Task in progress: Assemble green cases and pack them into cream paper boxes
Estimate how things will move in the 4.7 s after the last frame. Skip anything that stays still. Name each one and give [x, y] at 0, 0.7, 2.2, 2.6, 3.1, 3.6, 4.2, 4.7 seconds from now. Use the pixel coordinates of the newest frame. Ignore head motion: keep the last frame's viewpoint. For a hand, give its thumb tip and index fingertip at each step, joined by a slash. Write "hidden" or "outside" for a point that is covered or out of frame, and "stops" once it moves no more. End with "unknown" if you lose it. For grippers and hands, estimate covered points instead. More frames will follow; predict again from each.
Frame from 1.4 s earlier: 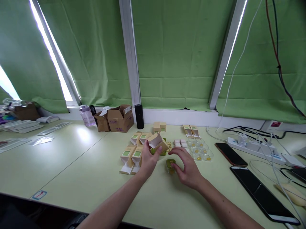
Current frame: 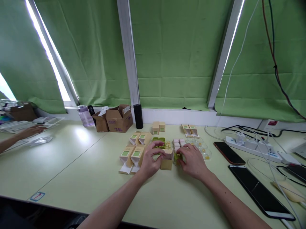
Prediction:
cream paper box: [166, 159] [167, 160] [170, 164] stops
green case with clear cover: [177, 158] [178, 158] [174, 148] [176, 148] [173, 154] [171, 157] [170, 160] [170, 160]
left hand: [163, 155]/[166, 157] [162, 151]/[166, 147] [160, 161]/[167, 144] stops
right hand: [181, 159]/[178, 157] [181, 160]/[178, 156] [178, 151]/[181, 142] [179, 150]/[180, 142] [177, 157]/[175, 150] [176, 163]/[173, 157] [174, 158]/[173, 161] [173, 156]/[172, 159]

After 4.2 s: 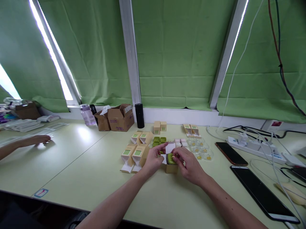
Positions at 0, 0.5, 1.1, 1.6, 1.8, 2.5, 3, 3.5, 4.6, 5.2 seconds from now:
left hand: [162, 160]/[168, 143] [162, 160]/[169, 143] [163, 160]/[169, 143] [163, 160]/[169, 143] [162, 159]/[169, 144] [162, 156]/[167, 144] [166, 157]/[167, 144] [169, 157]/[167, 145] [167, 159]/[166, 146] [167, 159]/[165, 146]
right hand: [175, 158]/[174, 160] [175, 156]/[173, 158] [174, 157]/[172, 162] [175, 157]/[172, 161] [177, 154]/[173, 155] [179, 151]/[178, 148] [177, 153]/[178, 148] [178, 155]/[178, 148] [173, 157]/[176, 149] [173, 158]/[175, 150]

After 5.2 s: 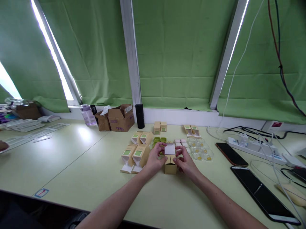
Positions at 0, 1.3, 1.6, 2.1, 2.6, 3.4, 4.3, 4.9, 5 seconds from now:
left hand: [167, 159]/[166, 147] [166, 159]/[166, 156] [163, 158]/[166, 156] [166, 161]/[167, 162] [165, 164]/[165, 165] [165, 166]/[165, 168] [164, 154]/[167, 155] [163, 152]/[166, 154] [164, 152]/[168, 152]
right hand: [173, 158]/[175, 150] [176, 159]/[175, 158] [176, 160]/[176, 161] [176, 161]/[176, 163] [177, 163]/[176, 164] [177, 165]/[177, 168] [179, 166]/[179, 162] [179, 163]/[180, 160] [177, 167]/[178, 163]

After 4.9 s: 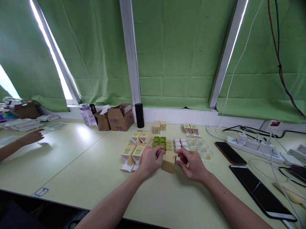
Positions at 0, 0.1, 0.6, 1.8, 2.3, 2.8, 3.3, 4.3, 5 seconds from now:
cream paper box: [169, 162] [169, 162] [171, 162] [171, 161] [171, 161] [171, 160] [171, 129] [166, 130] [163, 128]
left hand: [163, 151]/[165, 153] [164, 152]/[167, 151] [163, 152]/[162, 159] [161, 150]/[161, 155] [161, 151]/[162, 155] [161, 152]/[162, 155] [161, 154]/[163, 156] [164, 155]/[165, 158] [163, 155]/[165, 158]
right hand: [178, 162]/[179, 159] [176, 166]/[178, 162] [181, 161]/[180, 157] [179, 152]/[180, 149] [178, 165]/[174, 156] [177, 161]/[175, 156] [175, 129]/[173, 127] [170, 136]/[168, 136] [164, 136]/[165, 132]

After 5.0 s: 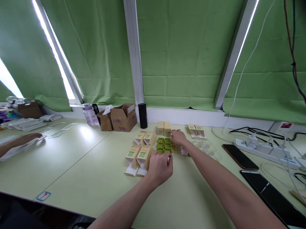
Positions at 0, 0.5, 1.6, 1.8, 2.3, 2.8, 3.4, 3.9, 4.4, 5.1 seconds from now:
green case shell: [168, 150] [168, 150] [168, 150] [169, 152] [171, 154] [176, 154] [180, 152] stops
left hand: [169, 158]/[171, 161] [169, 158]/[170, 161] [164, 155]/[165, 158] [162, 156]/[164, 160] [162, 159]/[166, 162] [169, 158]/[172, 162] [171, 159]/[174, 151] [174, 158]/[178, 150] [174, 156]/[177, 145] [176, 154]/[175, 151]
right hand: [169, 137]/[169, 133] [168, 138]/[168, 134] [178, 166]/[176, 167] [179, 166]/[176, 166] [181, 163]/[177, 154] [180, 162]/[180, 146] [184, 158]/[186, 144] [184, 159]/[185, 147] [185, 158]/[184, 147] [182, 159]/[180, 147]

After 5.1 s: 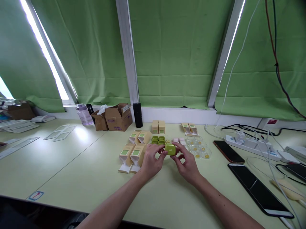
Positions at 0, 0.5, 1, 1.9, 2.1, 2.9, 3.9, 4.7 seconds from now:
green case shell: [170, 149] [171, 148] [173, 149] [168, 151] [166, 147] [163, 143] [163, 143] [166, 146]
small yellow plastic part: hidden hidden hidden hidden hidden hidden [171, 154] [177, 147]
left hand: [167, 151]/[166, 148] [164, 150]/[167, 151] [167, 152]/[167, 154] [168, 156]/[170, 146] [166, 152]/[167, 141] [165, 149]/[162, 138] [164, 148]/[161, 138] [166, 152]/[164, 141]
right hand: [172, 155]/[171, 144] [172, 154]/[173, 145] [176, 153]/[174, 146] [174, 151]/[170, 150] [176, 149]/[173, 151] [176, 156]/[170, 156] [173, 153]/[170, 152] [179, 144]/[177, 148]

